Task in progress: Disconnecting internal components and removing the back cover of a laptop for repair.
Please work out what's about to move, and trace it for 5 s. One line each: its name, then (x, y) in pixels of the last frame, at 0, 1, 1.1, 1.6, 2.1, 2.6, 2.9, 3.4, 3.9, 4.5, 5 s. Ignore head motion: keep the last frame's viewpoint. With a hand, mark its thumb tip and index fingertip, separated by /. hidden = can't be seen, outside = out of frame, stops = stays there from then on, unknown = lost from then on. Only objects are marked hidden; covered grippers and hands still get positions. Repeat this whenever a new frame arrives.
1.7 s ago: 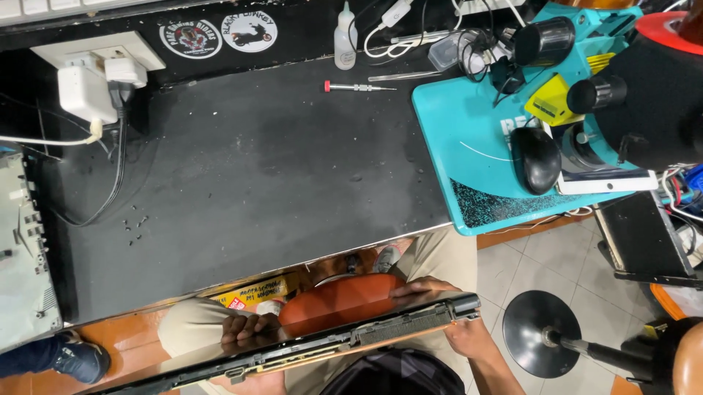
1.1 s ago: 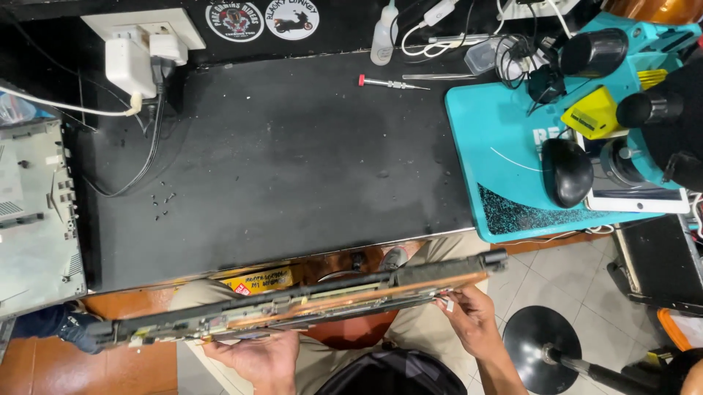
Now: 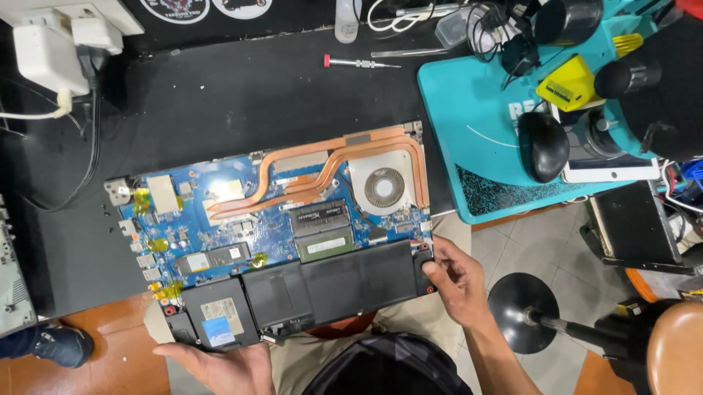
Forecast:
opened laptop with exposed blue motherboard: (283, 238) (281, 243) (284, 244) (283, 244) (284, 244) (286, 242) (283, 243) (282, 243) (281, 243) (270, 242) (267, 244)
left hand: (164, 345)/(172, 302) (260, 333)/(270, 316) (304, 327)/(297, 343) (332, 309)/(316, 334) (332, 307)/(314, 335) (332, 306)/(347, 316) (332, 304)/(346, 318) (331, 305)/(337, 338) (331, 305)/(319, 337) (312, 319)/(316, 306) (320, 320)/(324, 326)
right hand: (428, 264)/(415, 240) (372, 220)/(373, 216) (362, 219)/(362, 216) (373, 219)/(368, 220) (369, 223)/(366, 218) (371, 195)/(369, 198) (357, 205)/(355, 200) (357, 202)/(353, 202) (355, 217)/(355, 203) (351, 212)/(357, 202) (361, 208)/(361, 208)

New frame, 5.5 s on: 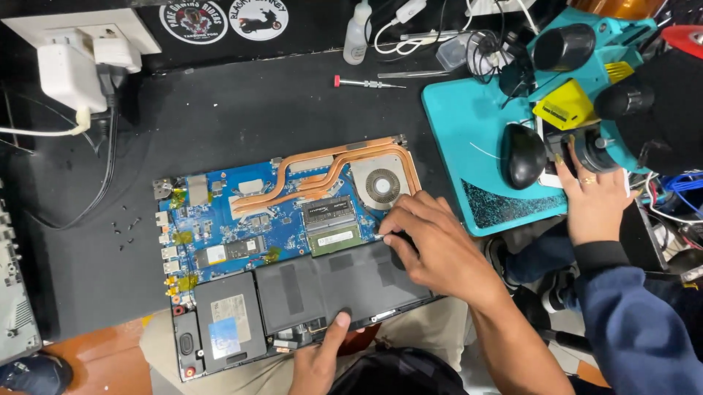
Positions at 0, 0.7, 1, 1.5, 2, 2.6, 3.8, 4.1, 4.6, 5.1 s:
opened laptop with exposed blue motherboard: (297, 253) (310, 251) (308, 250) (306, 250) (306, 250) (308, 250) (313, 243) (313, 242) (308, 249) (302, 252)
left hand: (346, 314)/(312, 361) (353, 315)/(324, 360) (352, 316)/(320, 362) (350, 317)/(337, 349) (350, 317)/(327, 352) (350, 317)/(356, 345) (350, 314)/(357, 339) (351, 314)/(345, 339) (351, 315)/(352, 348) (348, 315)/(314, 363)

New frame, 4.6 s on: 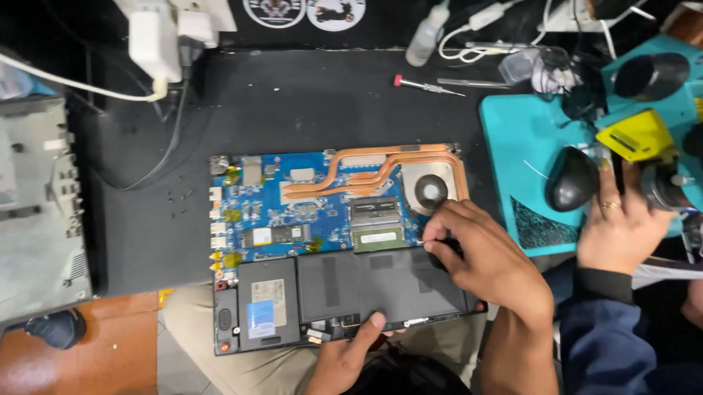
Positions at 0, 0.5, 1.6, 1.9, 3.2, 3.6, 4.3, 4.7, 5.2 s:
opened laptop with exposed blue motherboard: (344, 245) (338, 247) (339, 249) (339, 248) (337, 248) (327, 252) (318, 256) (323, 257) (332, 254)
left hand: (380, 317)/(377, 350) (377, 316)/(338, 358) (377, 318)/(370, 344) (379, 322)/(345, 362) (377, 319)/(340, 363) (368, 328)/(347, 312) (353, 331)/(342, 327) (344, 362)/(357, 329) unknown
right hand: (432, 244)/(432, 245) (438, 231)/(434, 234) (427, 242)/(428, 232) (426, 237)/(426, 233) (541, 229)/(537, 218) (497, 236)/(491, 231) (491, 233)/(477, 219) (484, 232)/(473, 214) (519, 234)/(515, 229)

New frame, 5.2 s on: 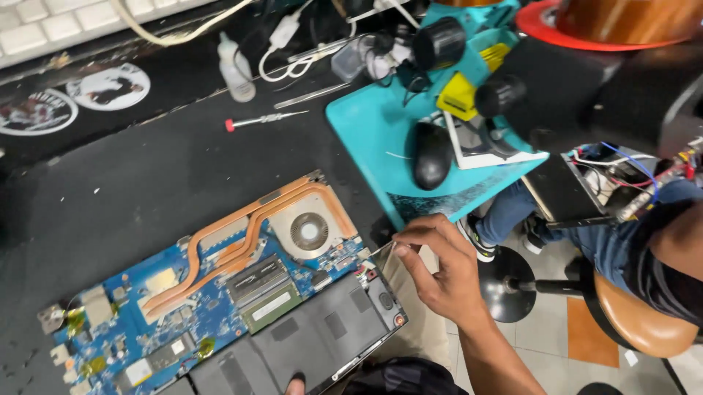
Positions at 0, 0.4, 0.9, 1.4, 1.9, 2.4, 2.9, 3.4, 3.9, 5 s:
opened laptop with exposed blue motherboard: (262, 311) (268, 306) (275, 300) (286, 300) (284, 302) (277, 309) (264, 321) (273, 310) (269, 313) (246, 326)
right hand: (398, 243)/(393, 240) (426, 253)/(425, 252) (400, 299)/(399, 294) (394, 289)/(398, 282) (387, 274)/(398, 249) (389, 261)/(403, 241) (386, 265)/(399, 246) (386, 277)/(392, 255) (388, 281)/(394, 256) (416, 325)/(410, 310)

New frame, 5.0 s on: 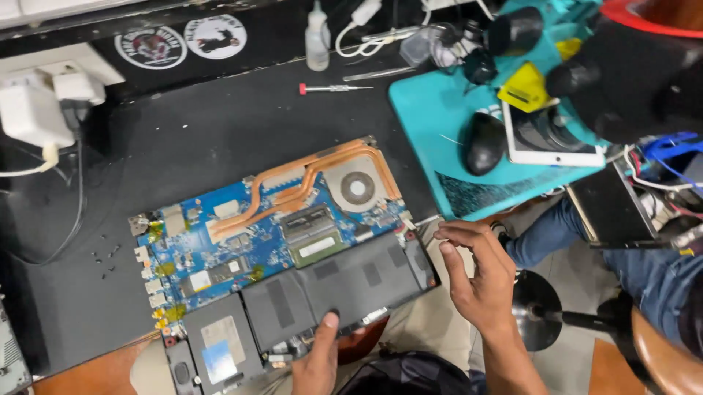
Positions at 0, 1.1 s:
opened laptop with exposed blue motherboard: (283, 263) (274, 234)
left hand: (336, 324)/(335, 329) (378, 351)/(392, 316)
right hand: (445, 244)/(440, 235) (555, 338)/(498, 227)

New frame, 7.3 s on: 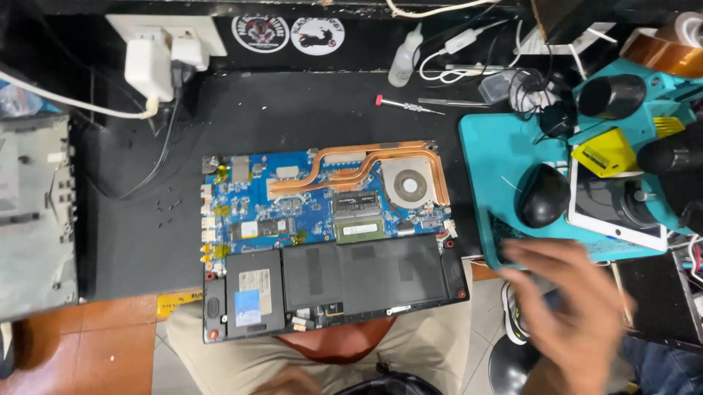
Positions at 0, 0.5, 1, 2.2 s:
right hand: (499, 271)/(509, 257) (410, 230)/(400, 216) (409, 233)/(408, 237) (402, 222)/(406, 221)

